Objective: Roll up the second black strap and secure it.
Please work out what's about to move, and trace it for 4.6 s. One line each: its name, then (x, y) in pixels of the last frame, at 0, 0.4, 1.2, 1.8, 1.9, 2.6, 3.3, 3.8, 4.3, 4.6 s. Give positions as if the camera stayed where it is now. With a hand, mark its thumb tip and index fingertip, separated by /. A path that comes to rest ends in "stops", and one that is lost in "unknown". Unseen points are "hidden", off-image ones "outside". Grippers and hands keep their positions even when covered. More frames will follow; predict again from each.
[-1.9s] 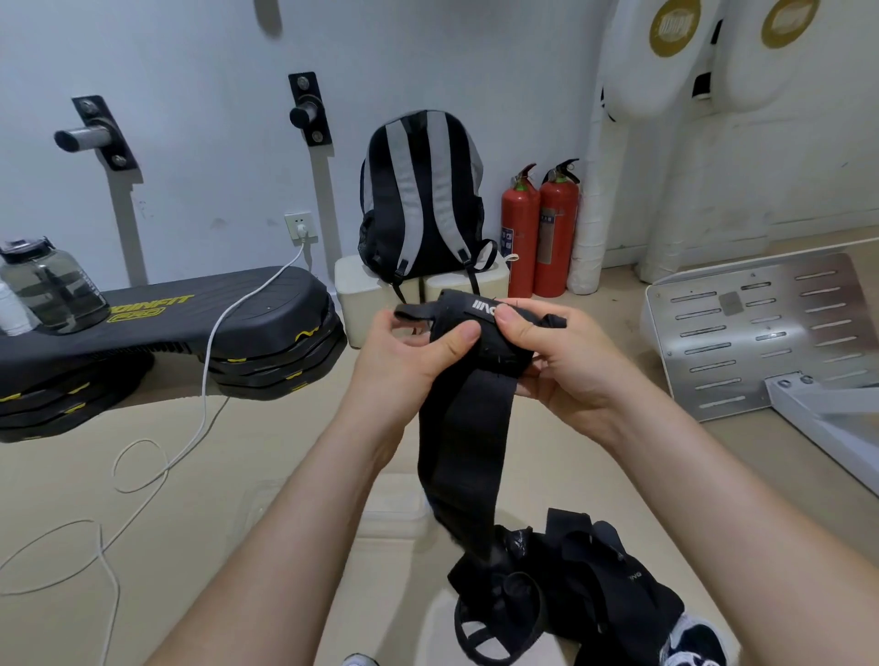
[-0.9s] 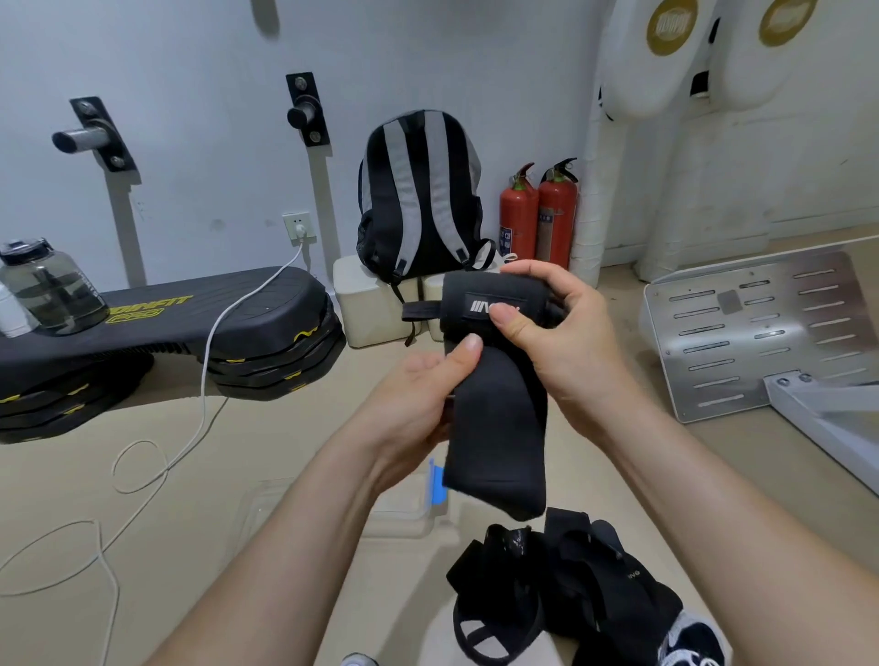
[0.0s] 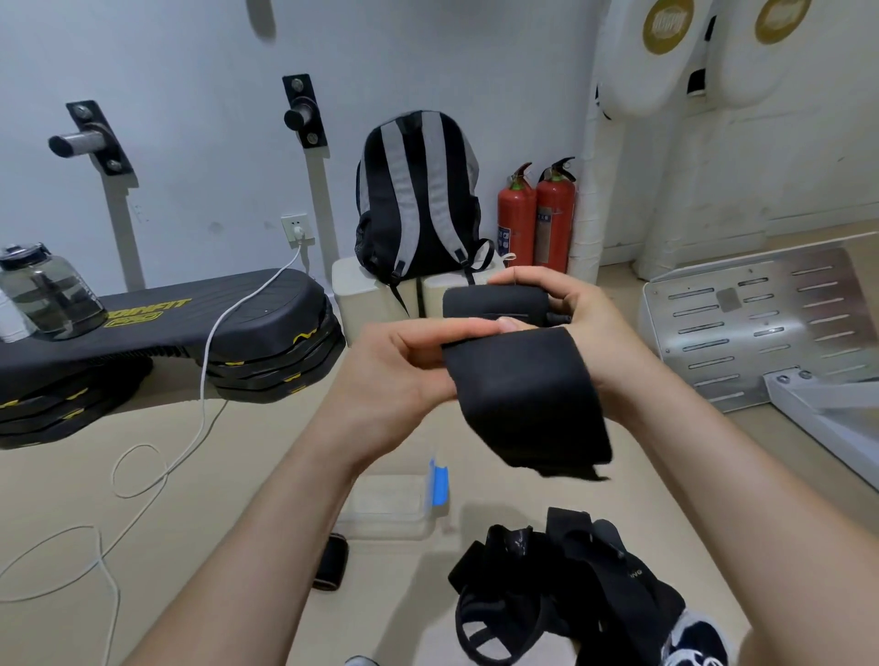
black JINCYO wrist strap: (515, 364) (479, 339) (456, 362) (452, 387) (450, 388) (423, 321) (464, 375) (461, 357) (481, 358) (480, 372)
left hand: (482, 384)/(502, 337) (440, 328)/(465, 294) (439, 359)/(454, 330) (450, 363)/(461, 322) (443, 364)/(460, 328) (443, 328)/(426, 288) (448, 355)/(475, 366) (455, 341)/(458, 344) (454, 346)/(484, 327) (455, 360)/(470, 358)
right hand: (493, 330)/(487, 284) (482, 332)/(467, 344) (472, 384)/(456, 329) (482, 384)/(458, 327) (480, 389)/(452, 330) (486, 334)/(492, 289) (501, 389)/(458, 347) (511, 378)/(453, 327) (483, 336)/(472, 327) (476, 377)/(473, 335)

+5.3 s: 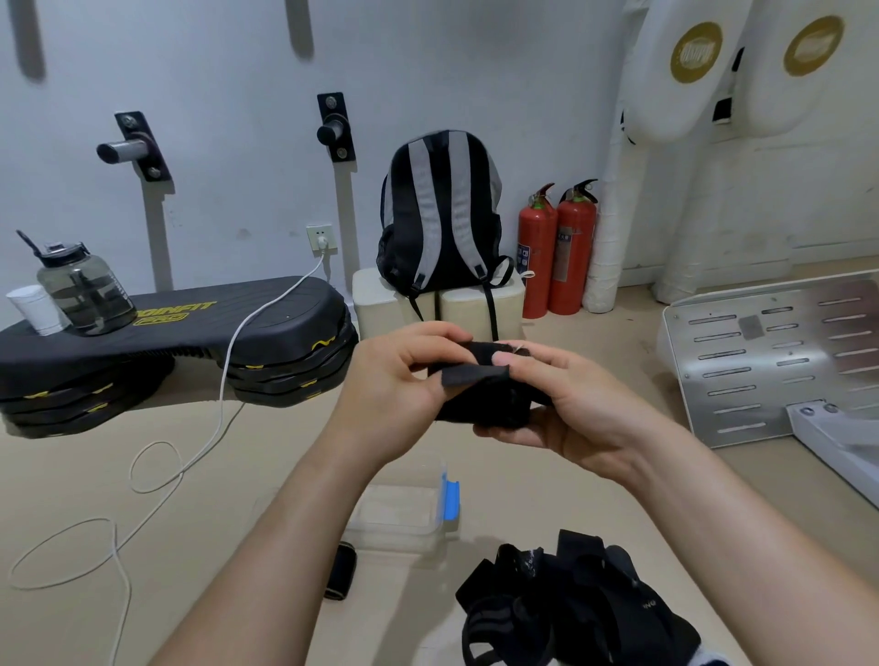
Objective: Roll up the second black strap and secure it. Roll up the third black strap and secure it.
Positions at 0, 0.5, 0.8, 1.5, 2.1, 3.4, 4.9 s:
black JINCYO wrist strap: (485, 386) (488, 391) (492, 391) (469, 406) (481, 370) (368, 382) (377, 556)
left hand: (470, 373)/(480, 369) (469, 373)/(477, 369) (470, 368)/(482, 360) (472, 335)/(456, 339) (480, 346)/(483, 329) (367, 304)/(375, 321) (378, 578)/(381, 555)
right hand: (489, 360)/(472, 357) (497, 385)/(481, 350) (500, 391)/(473, 352) (462, 425)/(455, 364) (483, 362)/(477, 336) (384, 321)/(379, 369) (468, 619)/(476, 561)

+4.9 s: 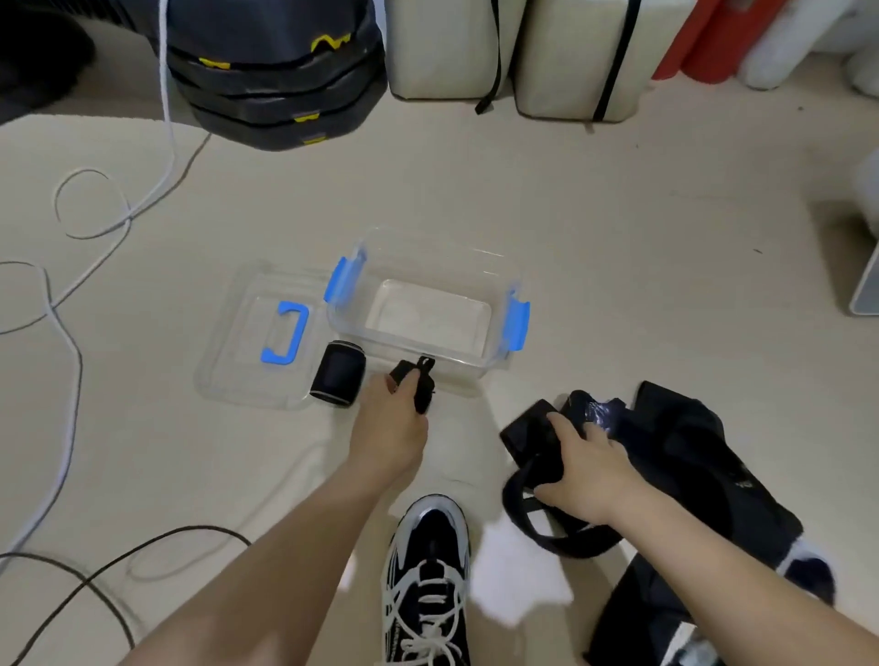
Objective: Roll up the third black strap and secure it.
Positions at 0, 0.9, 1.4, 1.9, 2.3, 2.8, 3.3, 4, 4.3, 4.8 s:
black JINCYO wrist strap: (411, 383) (421, 441) stops
black strap with gray stripes and white label: (547, 446) (611, 490) (721, 456) outside hidden hidden hidden hidden outside outside
left hand: (413, 413)/(418, 382) (552, 489)/(587, 482) (699, 407)/(816, 409) unknown
right hand: (537, 487)/(550, 415) (712, 508)/(697, 476) (765, 463)/(805, 364) outside unknown

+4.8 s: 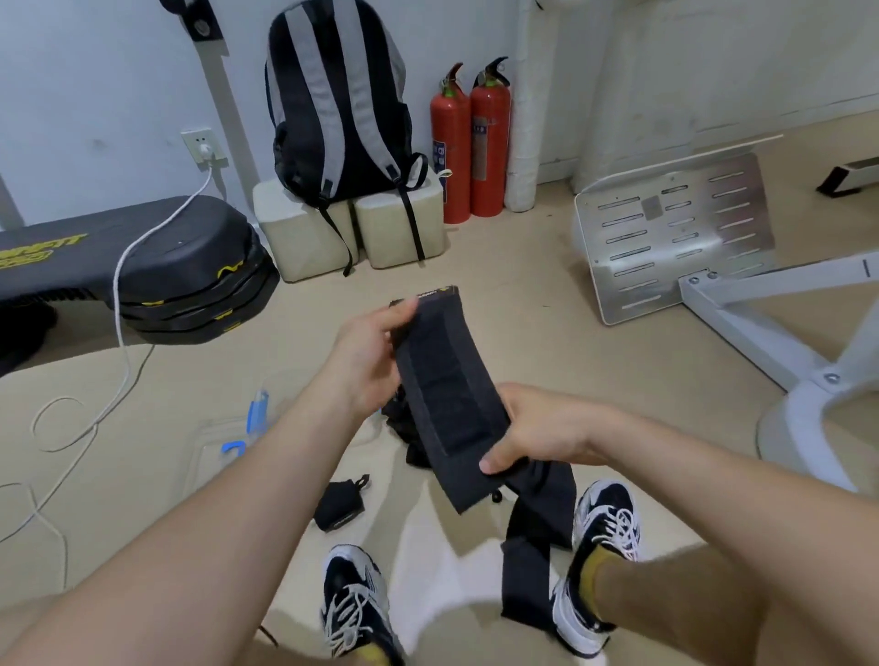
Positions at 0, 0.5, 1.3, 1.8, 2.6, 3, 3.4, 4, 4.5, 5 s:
black strap with gray stripes and white label: (450, 398) (489, 387) (533, 484) (518, 468) hidden hidden hidden hidden hidden hidden
black XTEP wrist strap: hidden hidden hidden (578, 400) (520, 396) (531, 400) (552, 401) (520, 417) (511, 430) (516, 399)
black XTEP wrist strap: hidden hidden (443, 398) (469, 371) (479, 406) (488, 433) (446, 373) (452, 402) stops
left hand: (416, 301)/(430, 305) (479, 383)/(465, 324) (482, 456)/(501, 446) (455, 376)/(464, 372) (448, 416)/(480, 401) (474, 416)/(481, 420) (421, 330)/(430, 332) (470, 414)/(472, 411) (479, 460)/(464, 464) (491, 431)/(475, 435)
right hand: (488, 466)/(456, 433) (489, 357)/(475, 353) (553, 462)/(540, 447) (556, 478)/(549, 436) (509, 409)/(508, 418) (533, 407)/(529, 408) (570, 386)/(568, 390) (476, 461)/(460, 433) (521, 440)/(542, 425) (511, 383)/(509, 372)

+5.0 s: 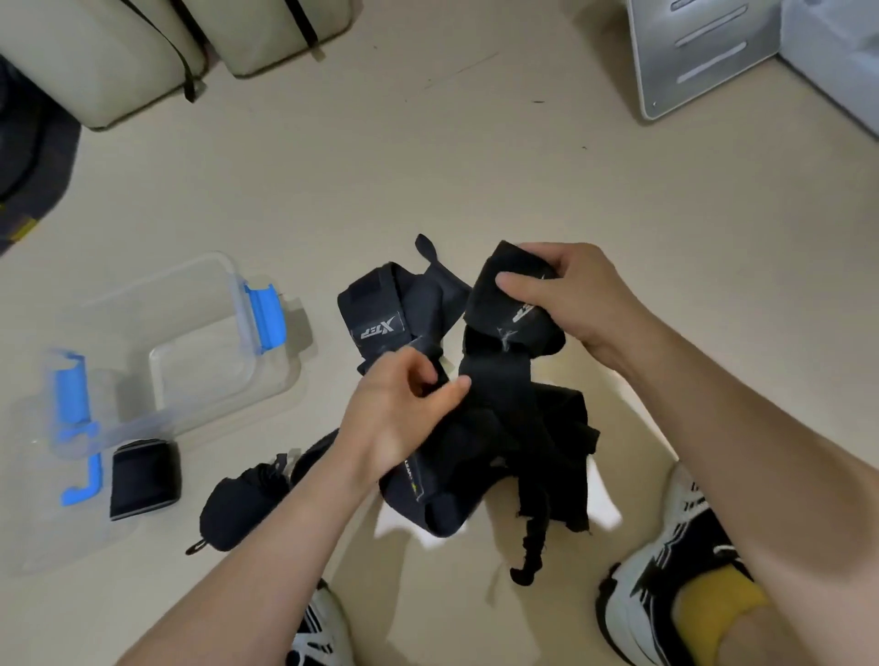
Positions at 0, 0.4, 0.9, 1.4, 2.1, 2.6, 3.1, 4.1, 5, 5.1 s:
black strap with gray stripes and white label: hidden (458, 498) (458, 498) (458, 498) outside hidden hidden hidden hidden hidden
black XTEP wrist strap: (511, 313) (481, 311) (418, 261) (429, 299) hidden hidden hidden (603, 477) (676, 360) (734, 338)
black strap with yellow XUEYING lettering: hidden hidden (451, 389) (546, 374) (702, 349) (627, 460) stops
left hand: (469, 379)/(442, 386) (472, 298)/(470, 286) (326, 157)/(332, 204) (431, 212)/(449, 269) unknown
right hand: (500, 282)/(493, 260) (481, 316)/(505, 252) (547, 322)/(541, 343) (506, 344)/(497, 322) (832, 371)/(864, 435) unknown

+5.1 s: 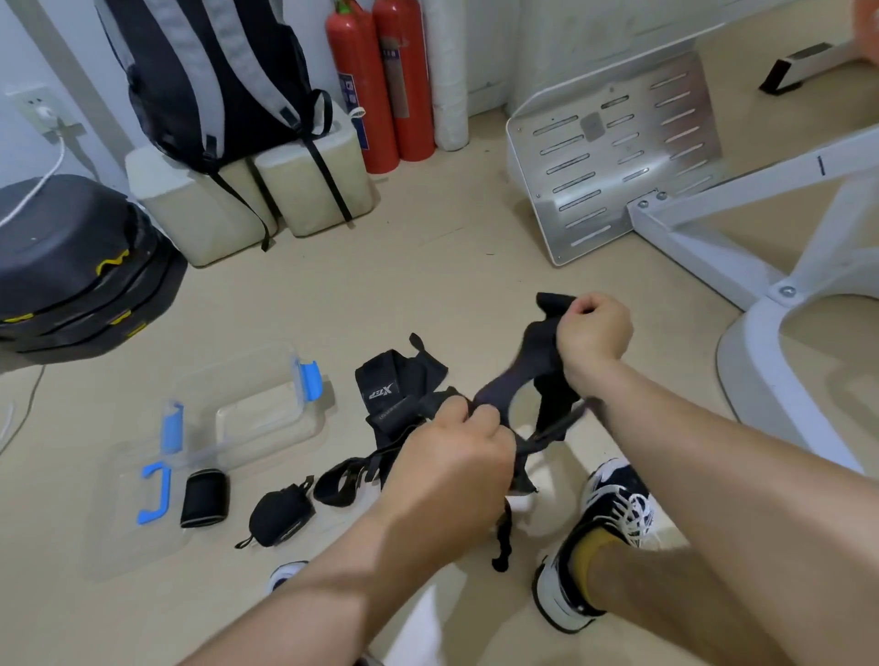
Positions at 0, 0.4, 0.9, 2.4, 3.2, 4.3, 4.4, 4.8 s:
black XTEP wrist strap: (545, 364) (522, 323) (498, 341) (455, 319) (498, 250) (526, 195) (521, 193) (318, 113)
black XTEP wrist strap: (393, 383) (393, 383) (393, 383) (377, 282) (380, 125) (424, 75) (428, 80) (517, 186)
black BOKEERSI wrist strap: hidden hidden hidden (398, 360) (382, 297) (316, 440) stops
left hand: (463, 489)/(479, 486) (429, 421)/(433, 407) (505, 353)/(492, 283) (372, 273)/(379, 258) (402, 205)/(413, 198) (375, 203)/(340, 54) (421, 185)/(398, 19) (300, 18)/outside
right hand: (585, 324)/(567, 315) (539, 290)/(525, 245) (503, 257)/(475, 268) (420, 294)/(428, 303) (419, 90)/(419, 113) (457, 10)/(455, 44) (446, 22)/(438, 55) (435, 149)/(429, 135)

